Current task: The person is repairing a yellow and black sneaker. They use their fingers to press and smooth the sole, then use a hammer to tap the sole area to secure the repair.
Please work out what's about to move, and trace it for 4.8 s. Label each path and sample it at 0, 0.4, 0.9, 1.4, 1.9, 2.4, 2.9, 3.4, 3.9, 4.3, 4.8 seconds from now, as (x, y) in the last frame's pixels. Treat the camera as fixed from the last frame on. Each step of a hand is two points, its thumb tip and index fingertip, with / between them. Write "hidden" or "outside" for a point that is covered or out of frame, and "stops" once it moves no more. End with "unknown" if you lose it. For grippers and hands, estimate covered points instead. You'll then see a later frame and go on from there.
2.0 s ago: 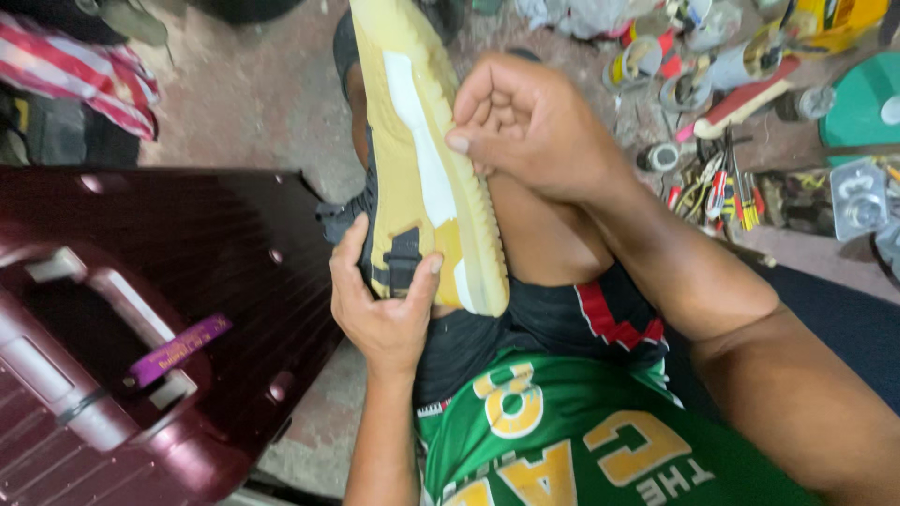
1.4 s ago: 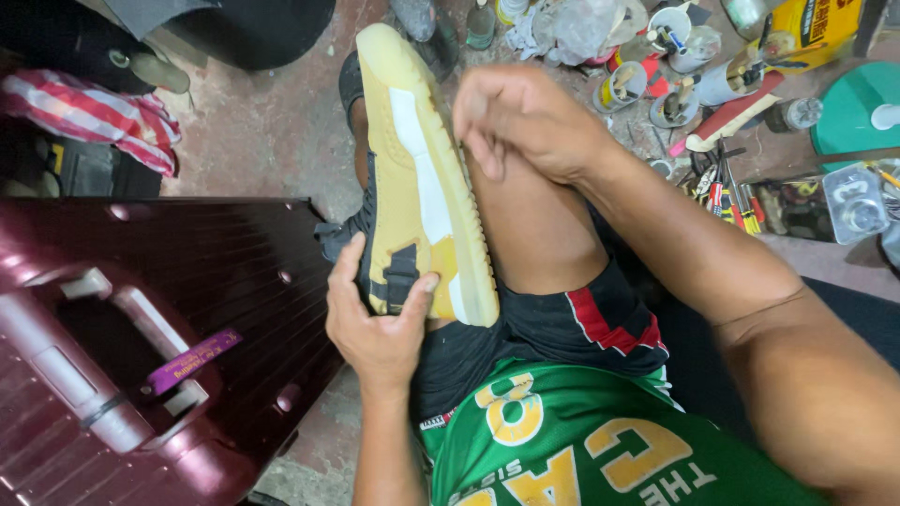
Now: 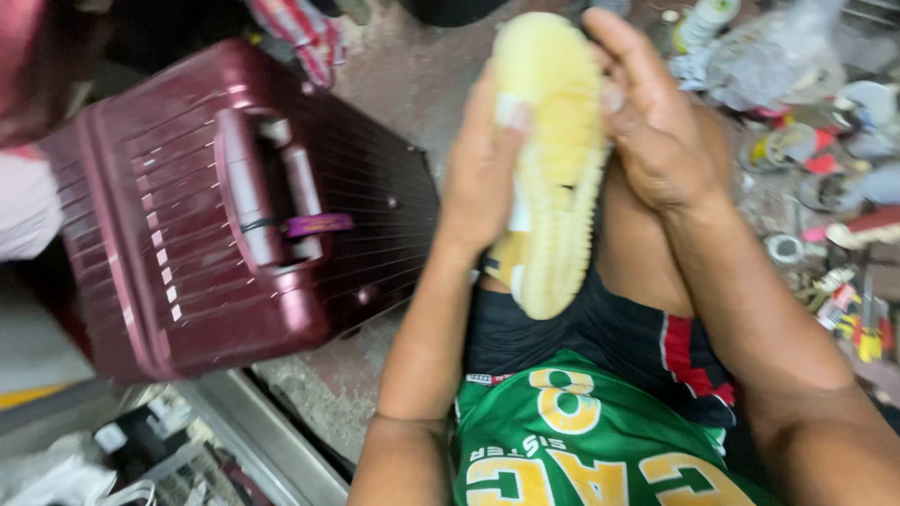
yellow and black sneaker: (548, 162) (487, 130) (592, 100) (694, 119) (703, 120) (679, 119) (679, 130) (665, 139) (651, 149) (660, 130) (693, 60)
left hand: (520, 112)/(505, 58) (371, 63)/(423, 23) (522, 31)/outside (613, 202)/(578, 186) (645, 200)/(599, 140) (645, 187)/(597, 129) (653, 195)/(613, 129) (646, 178)/(607, 123) (638, 167)/(610, 119) (661, 167)/(637, 56) (669, 180)/(677, 61)
right hand: (602, 102)/(592, 29) (564, 207)/(538, 137) (709, 191)/(617, 116) (757, 228)/(707, 132) (775, 166)/(715, 141) (712, 167)/(692, 129) (727, 158)/(681, 151) (725, 168)/(669, 157) (692, 169)/(683, 140) (717, 149)/(652, 147) (765, 136)/(691, 91)

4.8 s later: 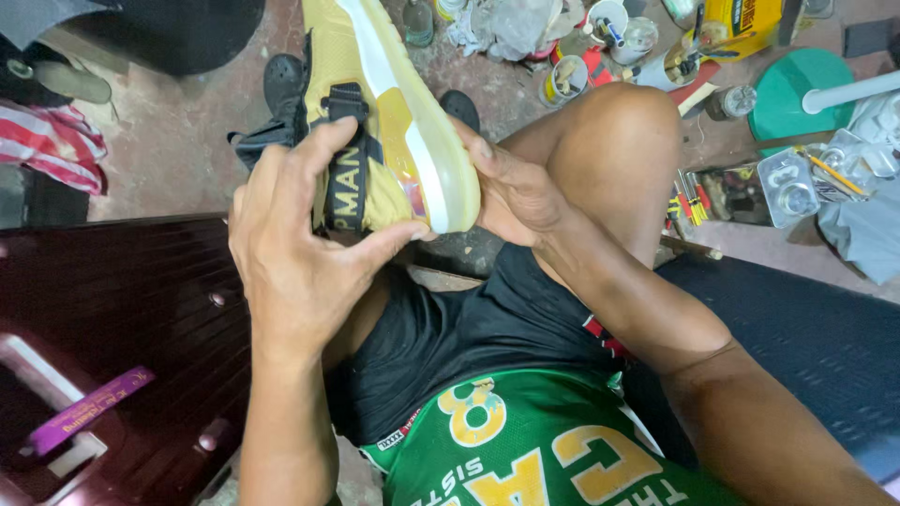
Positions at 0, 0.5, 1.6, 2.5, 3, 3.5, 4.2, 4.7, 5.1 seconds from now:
yellow and black sneaker: (377, 105) (369, 114) (400, 152) (406, 158) (402, 157) (400, 158) (343, 180) (309, 180) (299, 194)
left hand: (425, 228)/(344, 131) (439, 246)/(373, 154) (434, 224)/(355, 146) (431, 216)/(361, 139) (441, 213)/(373, 150) (416, 201)/(356, 148) (201, 215)/(218, 149) (189, 221)/(211, 162) (186, 244)/(206, 192)
right hand: (483, 148)/(416, 111) (468, 183)/(412, 95) (499, 133)/(438, 101) (496, 154)/(439, 122) (481, 162)/(440, 103) (472, 136)/(426, 95) (386, 119)/(374, 136) (362, 145)/(331, 121) (383, 210)/(347, 161)

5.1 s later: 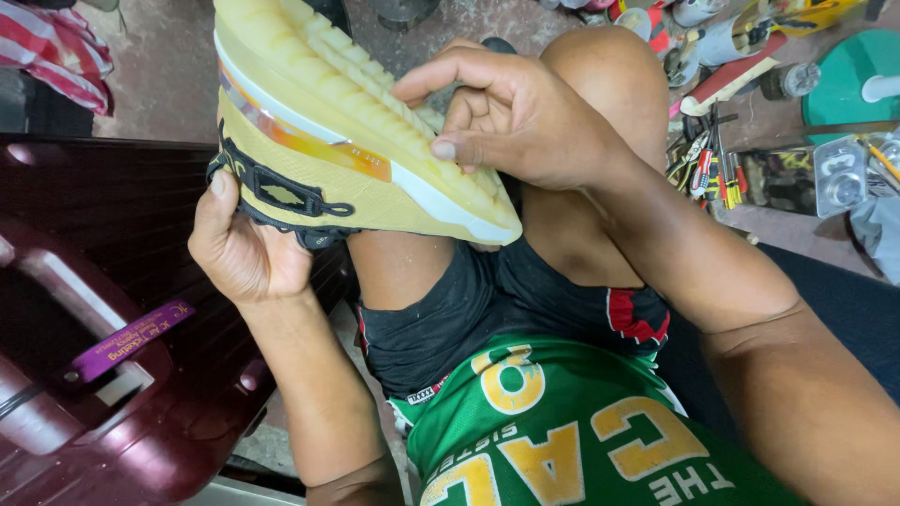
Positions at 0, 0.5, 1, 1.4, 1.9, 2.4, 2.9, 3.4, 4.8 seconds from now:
yellow and black sneaker: (345, 134) (339, 150) (350, 147) (345, 146) (342, 160) (347, 162) (347, 163) (343, 171) (328, 182)
left hand: (220, 179)/(241, 122) (239, 200)/(255, 146) (282, 245)/(232, 220) (416, 221)/(400, 201) (418, 240)/(403, 233) (418, 240)/(402, 241) (414, 234)/(366, 218) (394, 241)/(350, 225) (370, 249)/(333, 226)
right hand: (438, 160)/(402, 98) (413, 185)/(396, 155) (409, 182)/(396, 155) (411, 174)/(401, 154) (418, 206)/(399, 177) (419, 209)/(401, 180) (415, 216)/(396, 188) (406, 229)/(385, 199) (382, 244)/(367, 213)

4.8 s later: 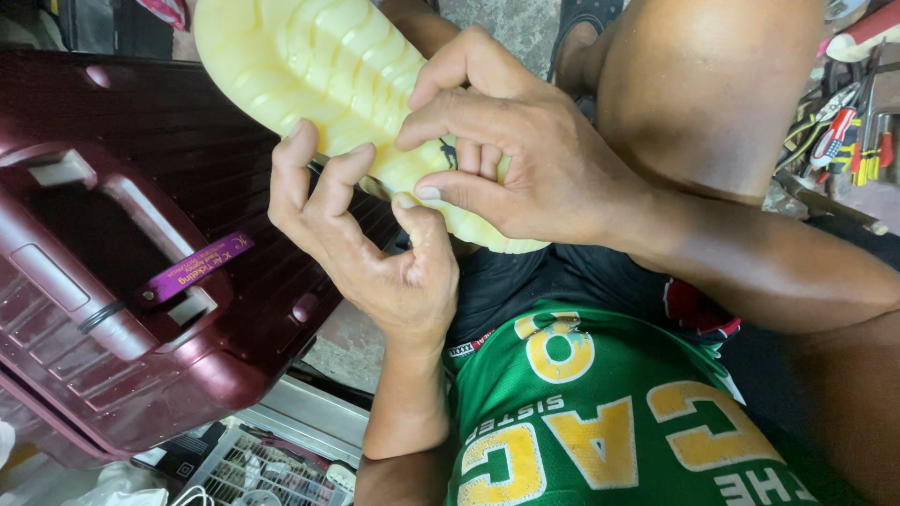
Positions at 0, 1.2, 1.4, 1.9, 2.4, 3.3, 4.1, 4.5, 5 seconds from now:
yellow and black sneaker: (373, 105) (360, 129) (349, 139) (342, 151) (338, 143) (350, 128) (339, 120) (354, 100) (426, 102)
left hand: (410, 193)/(371, 161) (409, 213)/(400, 215) (396, 218)/(388, 221) (382, 231)/(380, 231) (400, 218)/(387, 222) (409, 203)/(379, 214) (351, 201)/(284, 164) (379, 167)/(271, 29) outside/(349, 9)
right hand: (426, 190)/(413, 151) (419, 200)/(401, 165) (413, 197)/(388, 175) (412, 220)/(365, 206) (413, 178)/(377, 155) (418, 166)/(397, 136) (424, 228)/(396, 122) (467, 196)/(441, 50) (547, 132)/(492, 15)

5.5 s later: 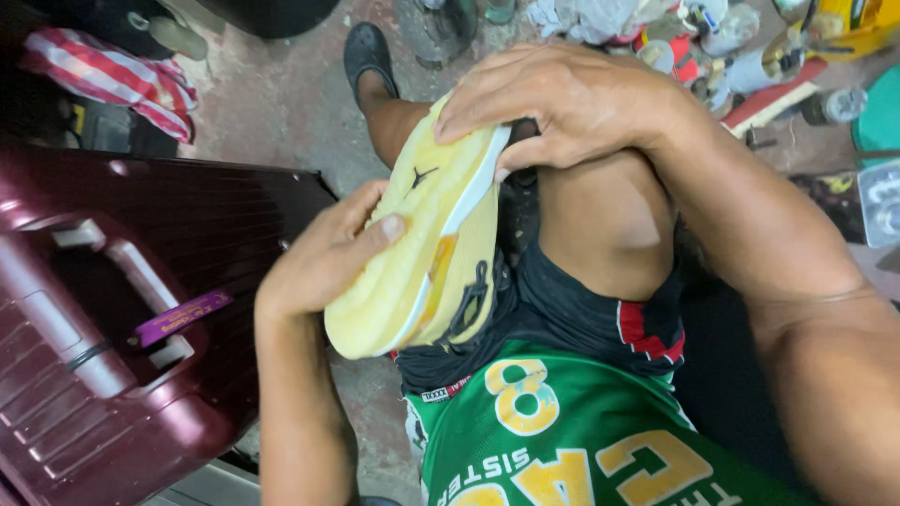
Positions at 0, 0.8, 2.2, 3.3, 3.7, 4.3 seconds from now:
yellow and black sneaker: (422, 239) (439, 205) (403, 174) (408, 171) stops
left hand: (404, 223)/(411, 199) (393, 261)/(411, 185) (453, 237)/(388, 183) (460, 234)/(390, 184) (448, 223)/(392, 179) (476, 228)/(388, 186)
right hand: (504, 178)/(446, 138) (463, 196)/(451, 141) (457, 210)/(464, 187) (467, 204)/(477, 179) (469, 204)/(465, 182) (479, 190)/(490, 184)

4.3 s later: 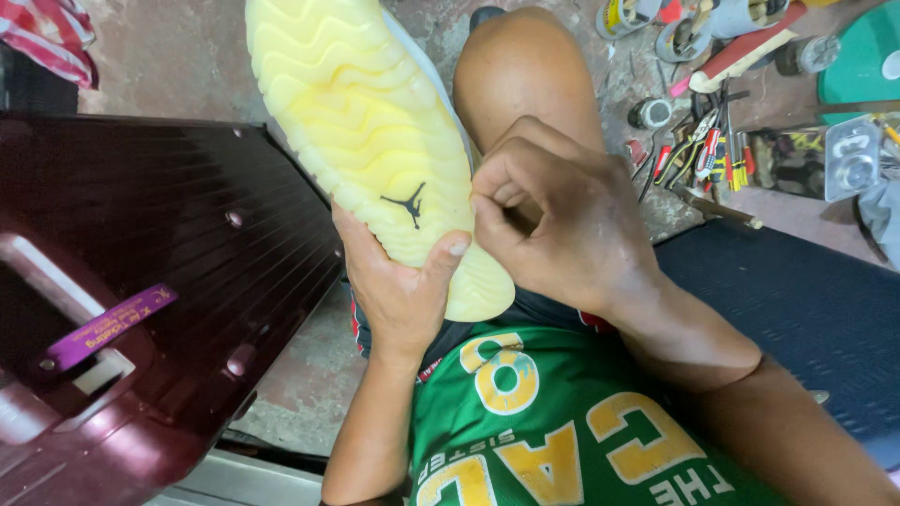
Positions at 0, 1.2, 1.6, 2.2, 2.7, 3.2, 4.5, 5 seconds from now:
left hand: (470, 233)/(361, 174) (463, 243)/(343, 176) (466, 244)/(360, 181) (452, 246)/(351, 174) (471, 244)/(356, 185) (456, 251)/(361, 183) (464, 248)/(352, 182) (466, 251)/(359, 185)
right hand: (478, 195)/(493, 190) (479, 211)/(496, 203) (477, 206)/(496, 201) (477, 210)/(481, 193) (479, 200)/(501, 201) (481, 215)/(495, 206) (501, 195)/(490, 191) (499, 197)/(494, 206)

